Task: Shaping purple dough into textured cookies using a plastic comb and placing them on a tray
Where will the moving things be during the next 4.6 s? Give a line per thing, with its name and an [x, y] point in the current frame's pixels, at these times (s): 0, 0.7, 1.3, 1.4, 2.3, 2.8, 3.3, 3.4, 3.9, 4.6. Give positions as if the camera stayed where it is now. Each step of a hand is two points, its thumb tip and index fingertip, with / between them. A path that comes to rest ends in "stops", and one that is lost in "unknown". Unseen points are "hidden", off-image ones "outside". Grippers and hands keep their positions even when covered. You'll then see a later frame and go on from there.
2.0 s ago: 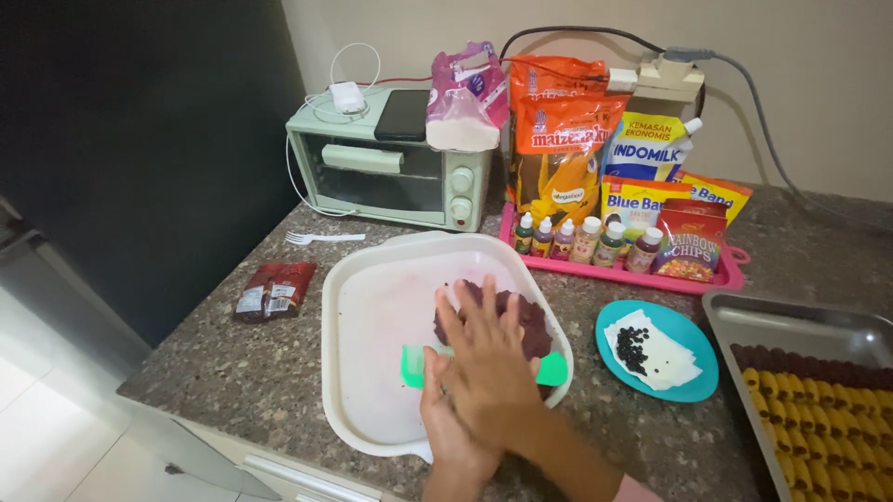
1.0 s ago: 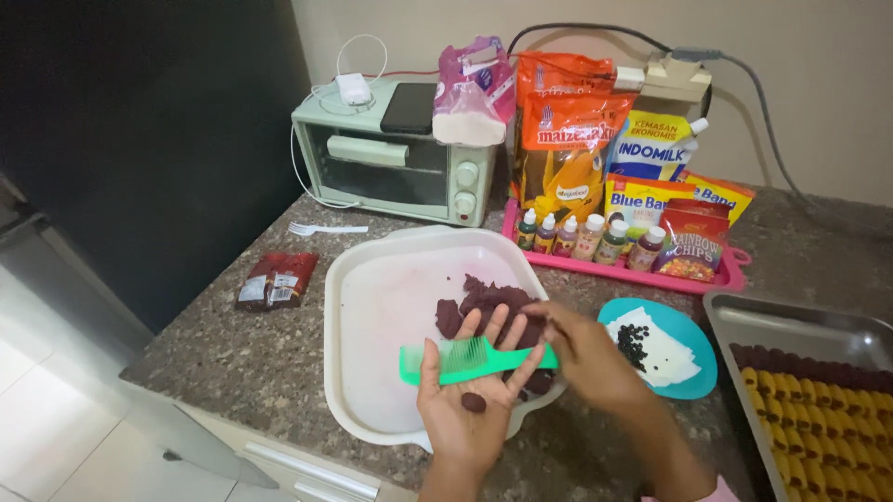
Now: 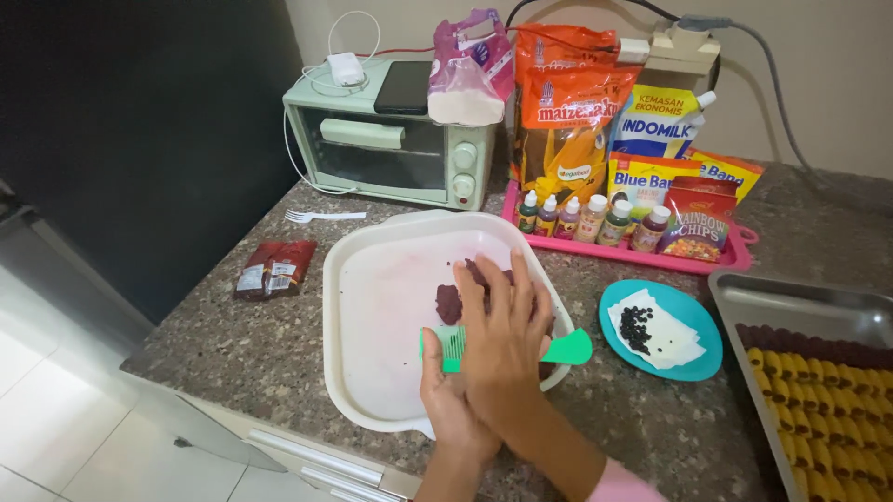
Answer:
small purple dough piece: [479, 381] [479, 368] hidden hidden [479, 394] [476, 357] hidden hidden hidden [485, 335]
left hand: [427, 332]/[496, 295] [424, 329]/[475, 288] [425, 333]/[482, 298] [424, 333]/[474, 293] [417, 330]/[468, 289] [424, 330]/[476, 289] [429, 329]/[489, 292] [431, 327]/[494, 292] [440, 323]/[498, 289] [435, 325]/[484, 290]
right hand: [444, 321]/[460, 270] [490, 380]/[477, 368] [458, 330]/[453, 285] [468, 322]/[464, 278] [481, 349]/[475, 345] [481, 360]/[471, 352] [453, 305]/[457, 268] [454, 302]/[461, 266] [470, 264]/[475, 239] [481, 348]/[479, 321]

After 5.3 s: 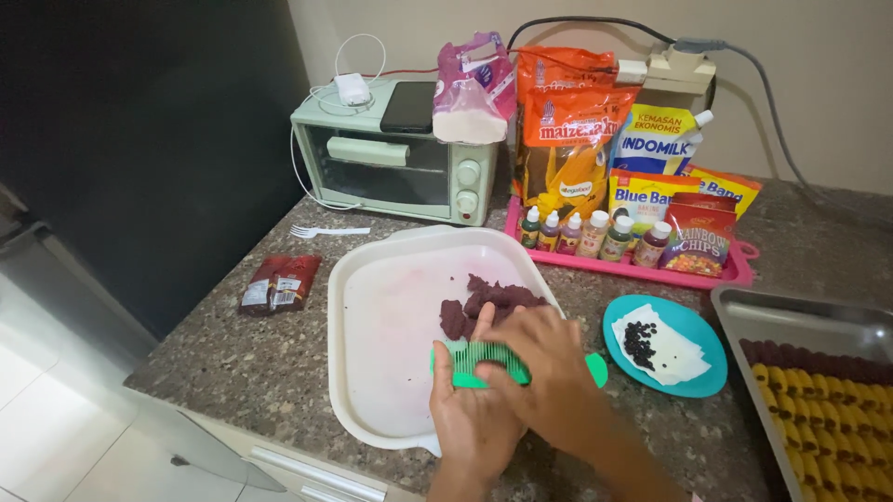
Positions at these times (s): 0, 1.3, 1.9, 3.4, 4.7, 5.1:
green plastic comb: [511, 367] [517, 368] [521, 370] [519, 368] [532, 374] [536, 373]
small purple dough piece: hidden [493, 354] [497, 361] [498, 359] [506, 360] [514, 362]
left hand: [438, 343]/[490, 305] [467, 341]/[494, 311] [470, 343]/[496, 312] [472, 342]/[498, 311] [486, 339]/[519, 311] [495, 339]/[527, 312]
right hand: [478, 369]/[481, 340] [495, 371]/[496, 338] [500, 374]/[501, 351] [506, 373]/[507, 347] [661, 316]/[648, 307] [669, 343]/[656, 345]

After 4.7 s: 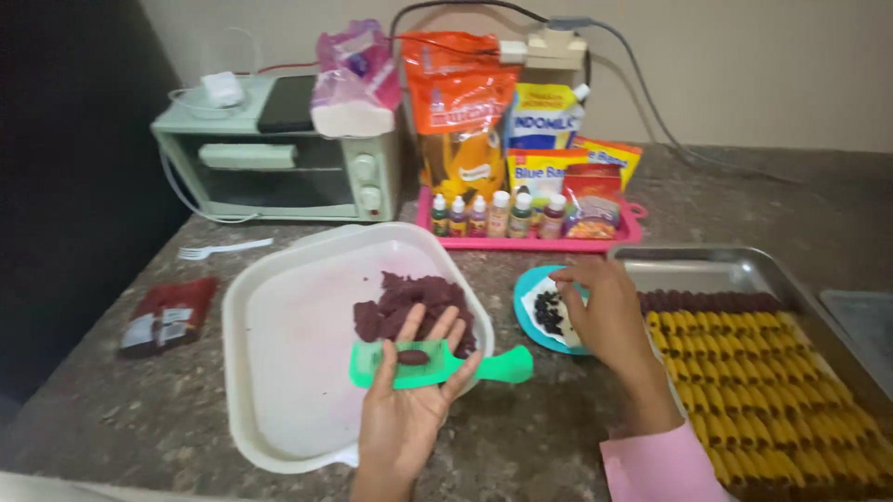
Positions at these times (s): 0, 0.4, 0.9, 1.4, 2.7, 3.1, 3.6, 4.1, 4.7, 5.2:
right hand: [562, 284]/[551, 278] [577, 308]/[566, 312] [580, 312]/[561, 321] [507, 299]/[506, 295] [494, 307]/[471, 302] [585, 312]/[569, 315] [577, 313]/[562, 323] [409, 353]/[413, 359] [400, 362]/[403, 367] [407, 361]/[402, 353]

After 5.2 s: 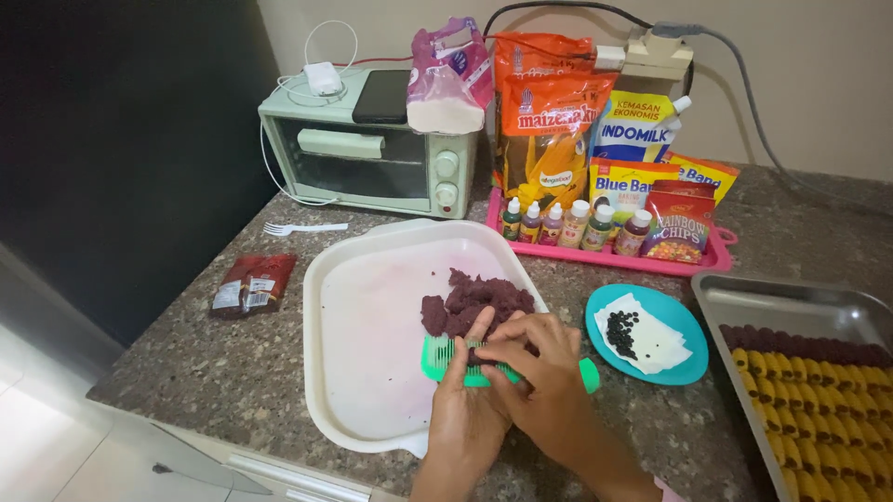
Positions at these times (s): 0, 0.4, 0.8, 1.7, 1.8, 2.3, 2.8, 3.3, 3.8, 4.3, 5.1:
green plastic comb: [505, 365] [506, 366] [504, 369] [506, 366] [506, 366] [508, 367] [510, 368] [507, 368] [516, 370] [525, 371] [502, 372]
small purple dough piece: [480, 357] [485, 357] [479, 356] [486, 358] [487, 358] [484, 357] [486, 358] [486, 358] [550, 337] [790, 329] hidden
left hand: [457, 338]/[489, 310] [442, 339]/[490, 315] [443, 338]/[491, 312] [466, 340]/[490, 309] [466, 339]/[490, 309] [464, 338]/[492, 310] [463, 340]/[492, 311] [454, 335]/[491, 309] [469, 336]/[509, 311] [477, 327]/[512, 310] [438, 337]/[483, 308]
right hand: [483, 361]/[478, 352] [474, 368]/[470, 368] [476, 367]/[473, 365] [481, 362]/[479, 350] [479, 360]/[480, 350] [489, 354]/[482, 342] [486, 358]/[481, 346] [488, 367]/[487, 350] [556, 351]/[555, 336] [816, 332]/[800, 315] [707, 305]/[705, 301]

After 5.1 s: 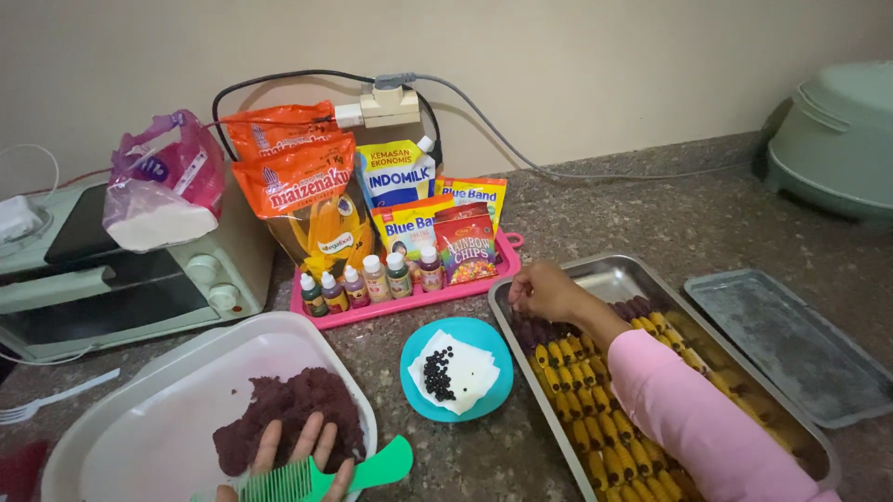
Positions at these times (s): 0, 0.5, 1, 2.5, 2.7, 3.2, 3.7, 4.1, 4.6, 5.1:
green plastic comb: [318, 481] [326, 477] [300, 485] [248, 486] [249, 484] [240, 492] stops
left hand: [225, 481]/[276, 420] [227, 479]/[277, 417] [220, 486]/[263, 425] outside/[192, 459] outside/[192, 459] outside/[186, 464] outside/[187, 463] stops
right hand: [517, 307]/[513, 305] [529, 299]/[513, 309] [499, 282]/[484, 276] [328, 470]/[348, 461] [332, 457]/[342, 448] [305, 439]/[304, 421] [331, 424]/[327, 409] [318, 458]/[301, 422] [307, 464]/[286, 448] [311, 461]/[293, 445]

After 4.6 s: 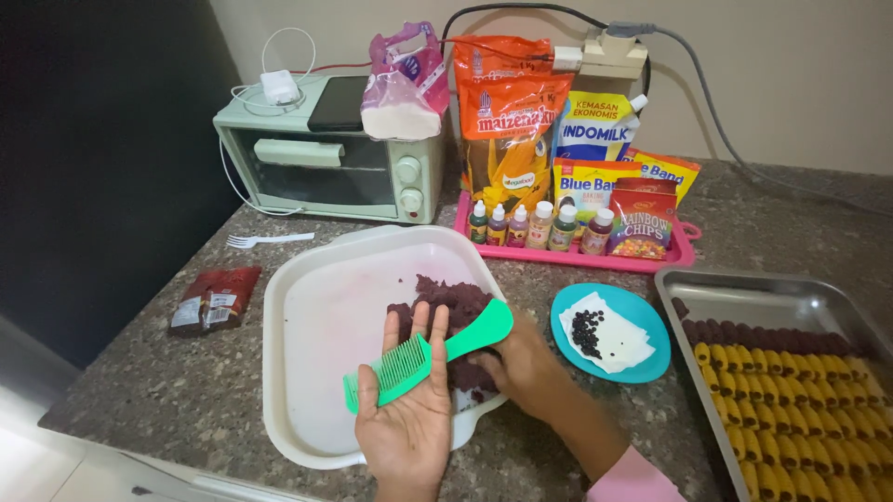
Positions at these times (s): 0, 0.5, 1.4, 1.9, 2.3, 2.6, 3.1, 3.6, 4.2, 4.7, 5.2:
right hand: [472, 354]/[458, 334] [473, 354]/[462, 335] [487, 347]/[468, 318] [502, 330]/[494, 314] [494, 342]/[491, 331] [497, 327]/[490, 330] [485, 350]/[479, 335] [481, 351]/[476, 321] [488, 340]/[480, 345] [490, 332]/[479, 334] [495, 335]/[477, 320]

